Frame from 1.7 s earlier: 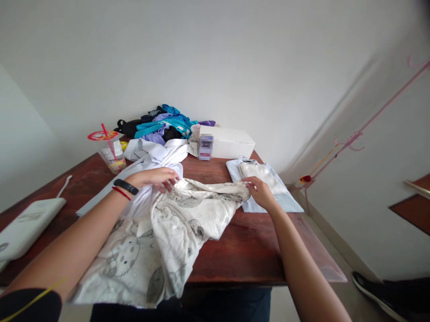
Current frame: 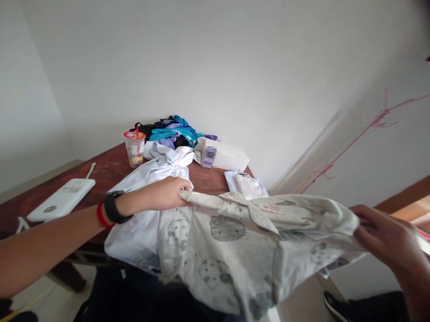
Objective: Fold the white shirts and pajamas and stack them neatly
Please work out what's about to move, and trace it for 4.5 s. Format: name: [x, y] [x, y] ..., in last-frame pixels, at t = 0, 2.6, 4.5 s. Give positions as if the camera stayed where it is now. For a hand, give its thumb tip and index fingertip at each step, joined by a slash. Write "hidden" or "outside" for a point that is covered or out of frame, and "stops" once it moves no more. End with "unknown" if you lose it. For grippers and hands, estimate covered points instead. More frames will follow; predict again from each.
cream pajama top with gray cat print: [245, 246] [215, 235] [214, 226]
left hand: [192, 205]/[182, 203] [211, 189]/[208, 188] [213, 179]/[214, 180]

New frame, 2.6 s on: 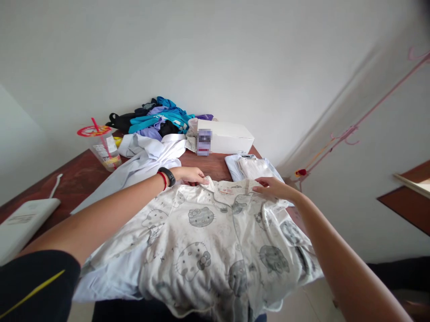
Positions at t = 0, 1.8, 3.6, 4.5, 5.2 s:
cream pajama top with gray cat print: [218, 241] [215, 233] [212, 238] [214, 245] [217, 247]
left hand: [208, 184]/[204, 183] [208, 172]/[210, 172] [208, 159]/[202, 167] [262, 246]/[265, 222] [262, 245]/[264, 221]
right hand: [252, 189]/[254, 189] [249, 167]/[251, 168] [236, 170]/[237, 169] [310, 250]/[316, 254] [357, 225]/[353, 217]

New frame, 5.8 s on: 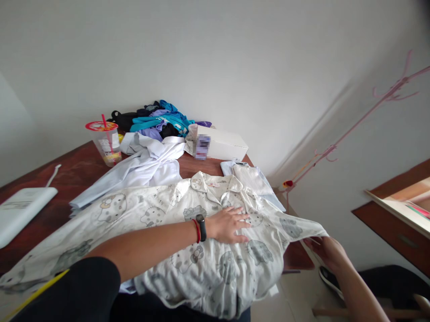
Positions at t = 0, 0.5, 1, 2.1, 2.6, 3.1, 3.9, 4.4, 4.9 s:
cream pajama top with gray cat print: [208, 246] [207, 246] [207, 246] [206, 246] [206, 242] [204, 241] [216, 242] stops
left hand: [250, 242]/[252, 226] [249, 243]/[252, 227] [249, 244]/[252, 228] [239, 191]/[247, 209] [228, 209]/[223, 208] unknown
right hand: [312, 234]/[311, 228] [332, 221]/[333, 209] [333, 228]/[350, 221] [248, 257]/[239, 244] [253, 266]/[243, 254] [245, 245]/[243, 234] [287, 236]/[276, 230] [285, 236]/[283, 236] [297, 237]/[293, 236]

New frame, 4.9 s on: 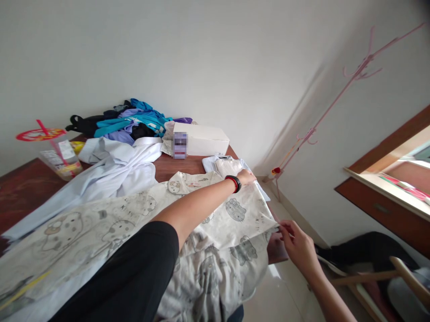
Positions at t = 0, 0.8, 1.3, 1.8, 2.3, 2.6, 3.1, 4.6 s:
cream pajama top with gray cat print: [202, 246] [193, 246] [189, 245] [185, 247] [187, 249] [187, 249] [185, 248] [182, 247]
left hand: [261, 178]/[258, 179] [249, 193]/[252, 183] [189, 203]/[189, 193] [190, 219]/[186, 211] [184, 207]/[179, 210] [161, 205]/[160, 201] [149, 235]/[158, 219] [173, 232]/[180, 211]
right hand: [280, 227]/[278, 227] [276, 227]/[274, 225] [277, 228]/[278, 230] [246, 195]/[244, 194] [242, 195]/[239, 191] [242, 203]/[239, 197] [235, 213]/[234, 198] [226, 208]/[226, 193]

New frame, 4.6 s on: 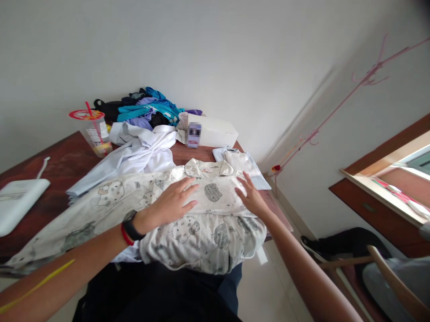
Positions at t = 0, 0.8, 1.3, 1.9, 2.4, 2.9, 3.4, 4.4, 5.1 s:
left hand: [196, 201]/[201, 187] [156, 223]/[158, 205] [54, 225]/[39, 218] [50, 201]/[43, 202] [143, 172]/[153, 148] [175, 192]/[185, 182] [174, 180]/[174, 182] [182, 174]/[171, 175] [173, 185]/[170, 174]
right hand: [236, 189]/[236, 178] [234, 187]/[241, 177] [233, 186]/[240, 177] [233, 186]/[240, 177] [234, 186]/[240, 177] [210, 212]/[210, 192] [216, 213]/[211, 212] [247, 190]/[245, 190] [249, 191]/[247, 186]

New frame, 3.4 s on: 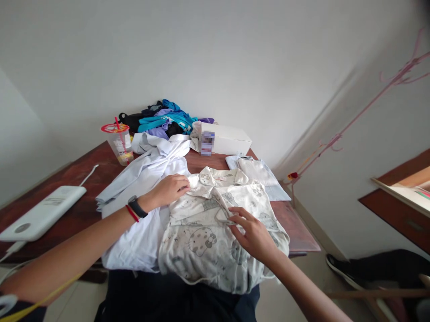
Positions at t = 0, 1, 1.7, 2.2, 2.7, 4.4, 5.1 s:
left hand: [190, 188]/[190, 190] [198, 182]/[187, 183] [189, 193]/[185, 181] [205, 176]/[197, 171] [208, 176]/[197, 177] [187, 174]/[185, 163] [184, 191]/[184, 190]
right hand: [233, 225]/[228, 223] [265, 201]/[263, 201] [266, 202]/[264, 195] [245, 177]/[247, 172] [238, 181]/[243, 183] [257, 172]/[258, 174] [258, 188]/[263, 181]

